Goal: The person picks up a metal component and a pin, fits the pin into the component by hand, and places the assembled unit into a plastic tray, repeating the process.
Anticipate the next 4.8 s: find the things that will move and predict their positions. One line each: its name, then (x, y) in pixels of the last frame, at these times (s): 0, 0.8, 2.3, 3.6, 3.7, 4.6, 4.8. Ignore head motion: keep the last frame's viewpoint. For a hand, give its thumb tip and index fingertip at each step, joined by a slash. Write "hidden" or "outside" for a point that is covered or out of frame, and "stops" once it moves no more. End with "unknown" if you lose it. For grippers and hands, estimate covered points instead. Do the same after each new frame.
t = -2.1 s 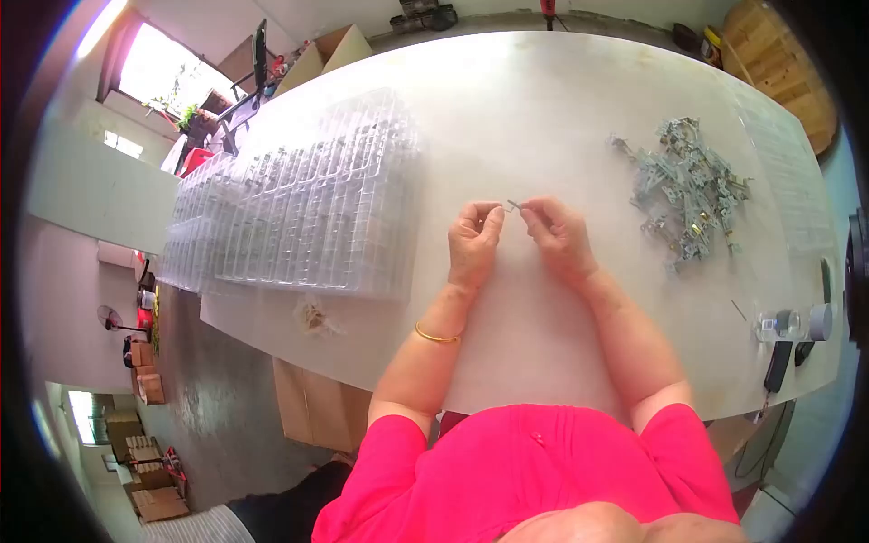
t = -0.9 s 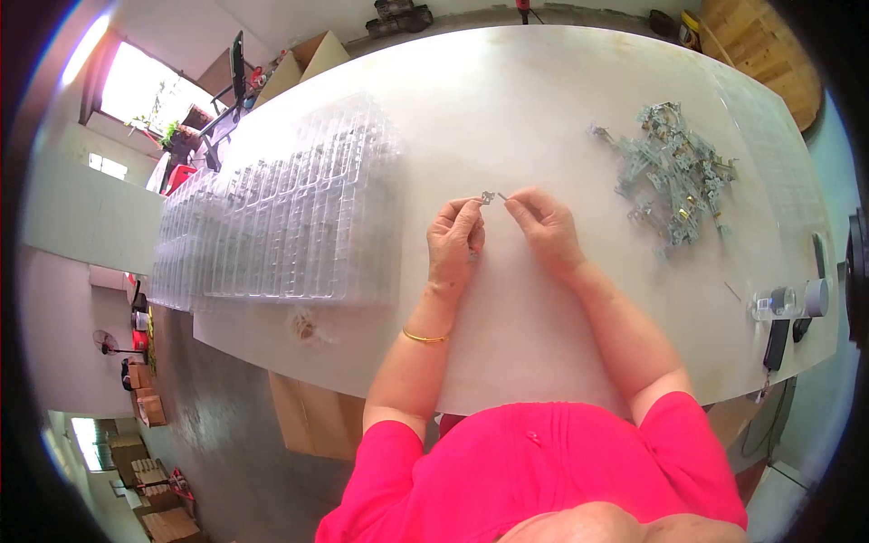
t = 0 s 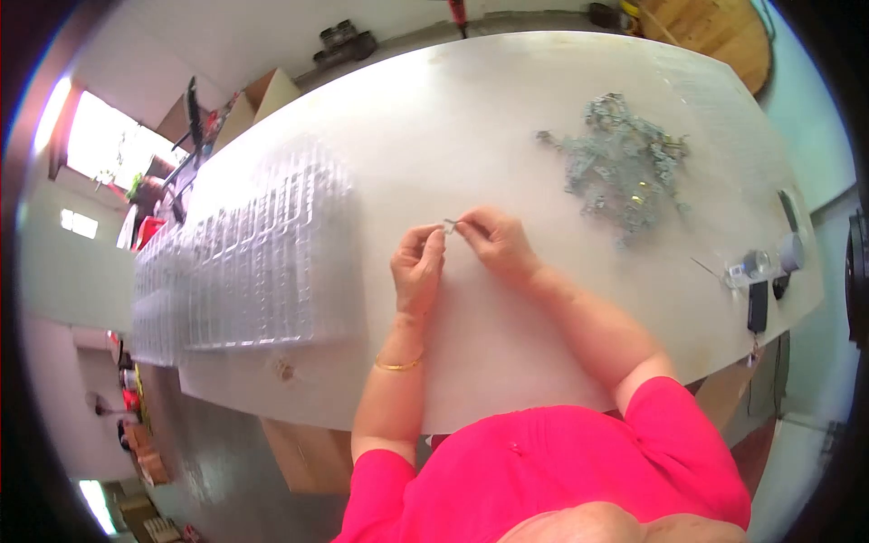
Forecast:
grey metal bracket: (443, 231) (451, 236) hidden (414, 226) (416, 222) (436, 232) (434, 232)
left hand: (436, 234)/(440, 230) (446, 239)/(451, 236) (476, 220)/(480, 213) (416, 234)/(419, 215) (409, 234)/(413, 219) (426, 230)/(435, 222) (426, 230)/(433, 222)

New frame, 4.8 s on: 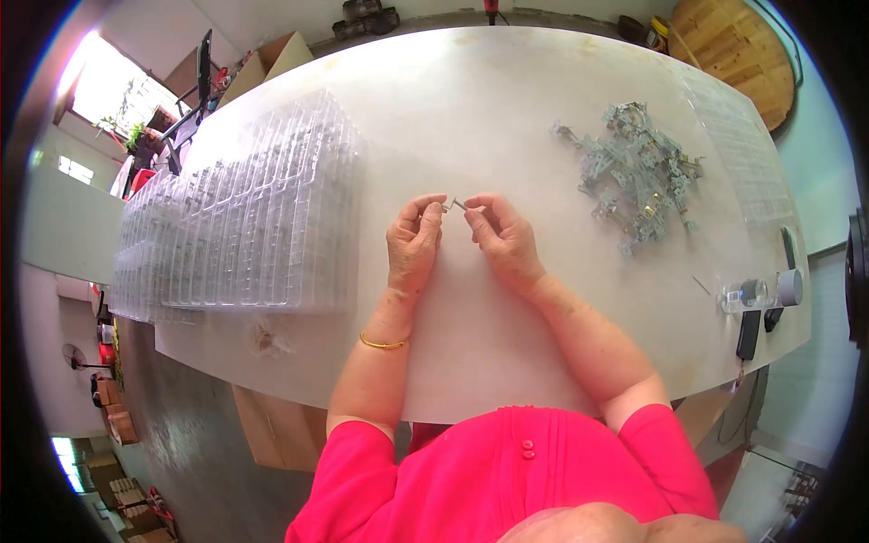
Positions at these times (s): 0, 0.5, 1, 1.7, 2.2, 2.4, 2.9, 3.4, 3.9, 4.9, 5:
grey metal bracket: (444, 209) (445, 214) (460, 224) (442, 207) (446, 210) (453, 217) (469, 224) (463, 219) (461, 218) (458, 195) (458, 195)
thin metal pin: (460, 205) (462, 207) (464, 205) (461, 203) (462, 205) (463, 204) (471, 209) (483, 192) (479, 192) stops
left hand: (436, 206)/(444, 199) (443, 211)/(443, 202) (462, 223)/(458, 219) (429, 203)/(430, 207) (436, 207)/(433, 210) (445, 213)/(445, 216) (462, 223)/(459, 223) (462, 222)/(456, 216) (463, 223)/(455, 206) (456, 216)/(450, 196) (457, 218)/(450, 196)
right hand: (470, 215)/(469, 208) (469, 218)/(469, 204) (474, 211)/(474, 207) (470, 211)/(470, 211) (471, 213)/(471, 209) (472, 211)/(466, 210) (476, 207)/(473, 219) (489, 196)/(481, 200) (490, 194)/(483, 195) (483, 203)/(481, 199) (484, 205)/(482, 199)

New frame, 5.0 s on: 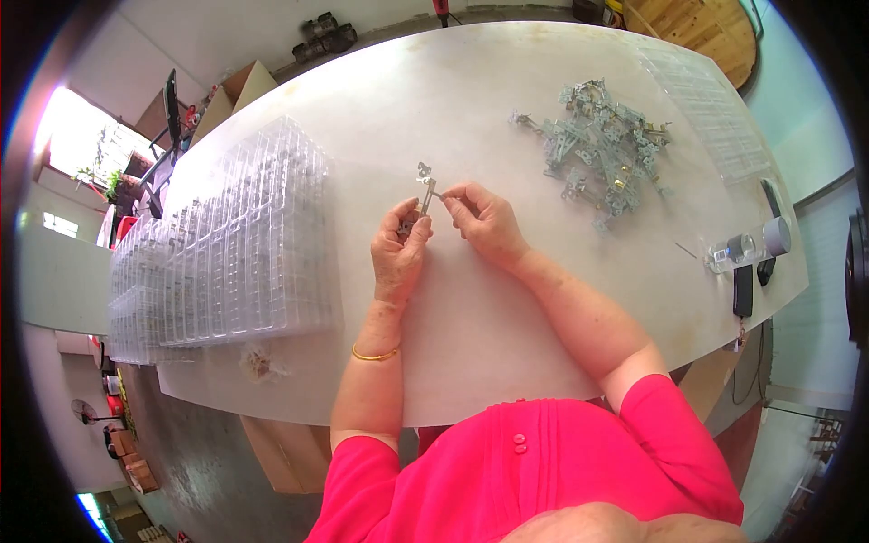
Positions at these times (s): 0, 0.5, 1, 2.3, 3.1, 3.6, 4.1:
grey metal bracket: (424, 198) (427, 202) (426, 199) (435, 216) (273, 207) (163, 289) (182, 282)
thin metal pin: (437, 194) (436, 199) (435, 206) (448, 182) (465, 168) (458, 172) (457, 171)
left hand: (425, 221)/(416, 201) (428, 224)/(418, 202) (426, 220)/(418, 201) (435, 228)/(425, 218) (281, 234)/(264, 228) (167, 297)/(168, 303) (184, 286)/(183, 293)
right hand: (450, 204)/(447, 199) (449, 207)/(449, 203) (450, 212)/(450, 211) (457, 189)/(454, 189) (472, 175)/(467, 177) (465, 179)/(460, 182) (465, 180)/(460, 181)

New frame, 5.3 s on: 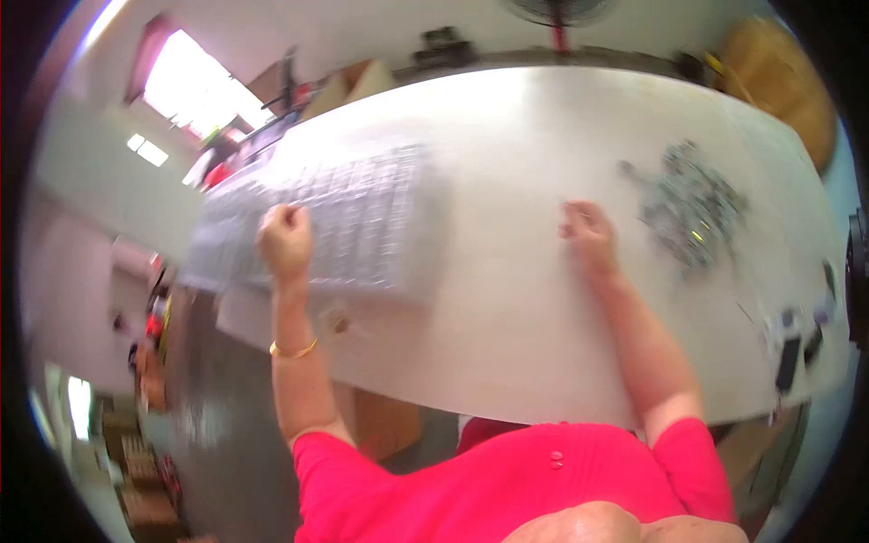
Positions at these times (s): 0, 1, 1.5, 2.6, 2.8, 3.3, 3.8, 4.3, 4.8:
thin metal pin: hidden (531, 285) hidden (618, 201) (607, 200) (607, 202) (602, 201) (594, 204) (593, 206)
grey metal bracket: (635, 175) (635, 175) (632, 184) (569, 205) (581, 214) (581, 222) (574, 208) (573, 203) (571, 201)
left hand: (297, 210)/(296, 212) (624, 160)/(634, 152) (623, 172)/(628, 173) (562, 213)/(562, 212) (572, 225)/(570, 225) (579, 209)/(579, 216) (571, 208)/(571, 210) (569, 207)/(568, 207) (566, 206)/(565, 204)
right hand: (568, 207)/(566, 206) (544, 284)/(545, 286) (542, 283)/(538, 281) (617, 211)/(611, 211) (612, 211)/(608, 208) (613, 211)/(608, 210) (609, 210)/(603, 209) (600, 213)/(596, 216) (599, 216)/(596, 213)

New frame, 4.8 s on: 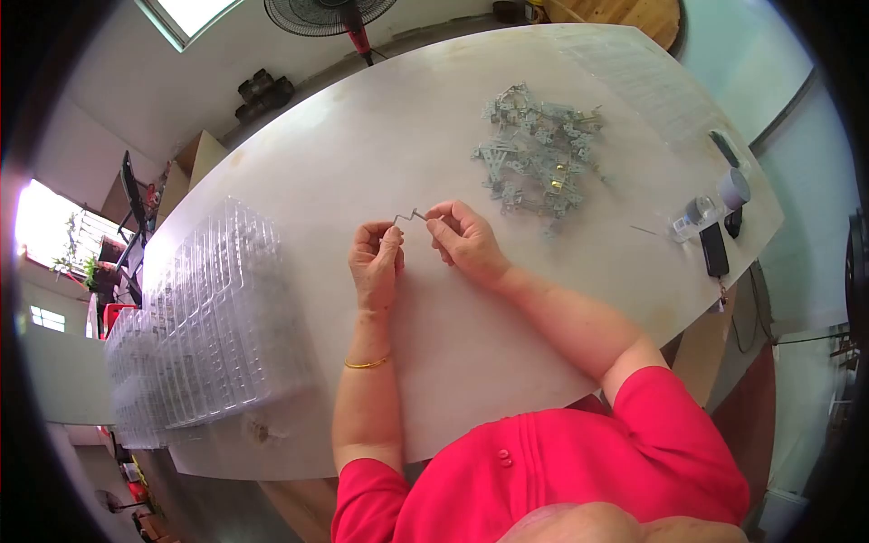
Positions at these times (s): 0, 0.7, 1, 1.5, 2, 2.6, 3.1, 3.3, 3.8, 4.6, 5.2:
thin metal pin: (421, 216) (417, 218) (420, 220) (432, 204) (421, 215) (421, 216) (428, 221) (445, 200) (426, 219) (421, 220) (417, 220)
grey metal bracket: (399, 219) (412, 229) (418, 232) (400, 221) (395, 220) (408, 226) (421, 239) (427, 235) (406, 243) (405, 224) (400, 221)
left hand: (394, 228)/(393, 226) (411, 236)/(407, 235) (416, 239)/(410, 237) (392, 229)/(392, 230) (388, 228)/(387, 227) (401, 233)/(400, 235) (415, 245)/(414, 245) (413, 241)/(413, 242) (394, 229)/(407, 230) (388, 228)/(395, 214) (388, 224)/(397, 229)
right hand: (431, 223)/(428, 220) (429, 226)/(426, 223) (430, 226)/(431, 223) (438, 216)/(439, 216) (431, 225)/(434, 224) (428, 226)/(427, 224) (435, 220)/(430, 232) (444, 204)/(437, 212) (433, 224)/(434, 227) (442, 207)/(437, 215) (428, 224)/(424, 229)

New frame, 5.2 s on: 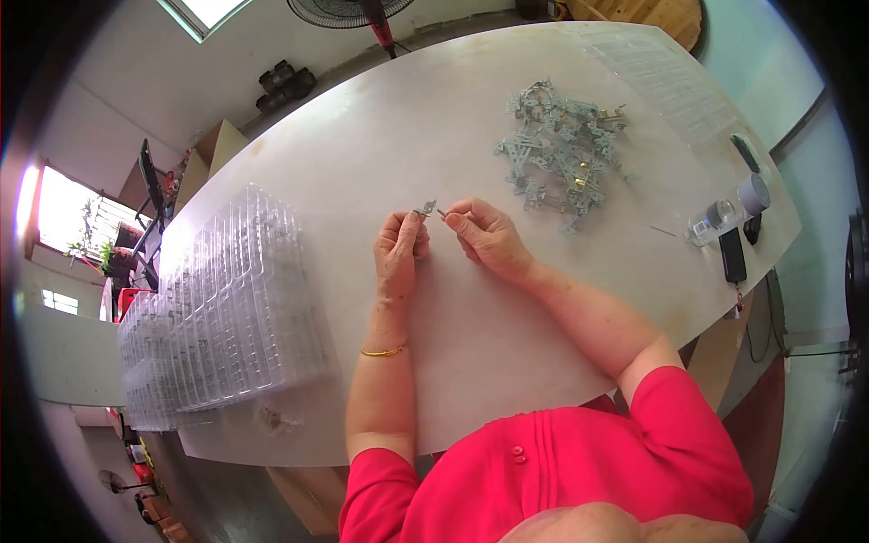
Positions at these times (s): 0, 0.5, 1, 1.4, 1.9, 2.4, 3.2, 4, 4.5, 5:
grey metal bracket: (424, 212) (430, 214) (431, 221) (437, 225) (424, 214) (427, 215) (446, 227) (451, 217) (433, 206) (439, 213)
left hand: (412, 215)/(421, 220) (418, 214)/(425, 223) (425, 220)/(429, 227) (439, 227)/(436, 231) (413, 215)/(419, 225) (415, 217)/(422, 225) (445, 233)/(443, 235) (441, 231)/(439, 224) (432, 224)/(425, 215) (442, 226)/(432, 215)
right hand: (452, 216)/(448, 221) (452, 218)/(449, 223) (452, 220)/(449, 212) (452, 222)/(450, 221) (457, 212)/(455, 215) (451, 217)/(452, 220) (456, 220)/(448, 218) (468, 200)/(461, 198) (454, 217)/(448, 213) (459, 220)/(458, 217)

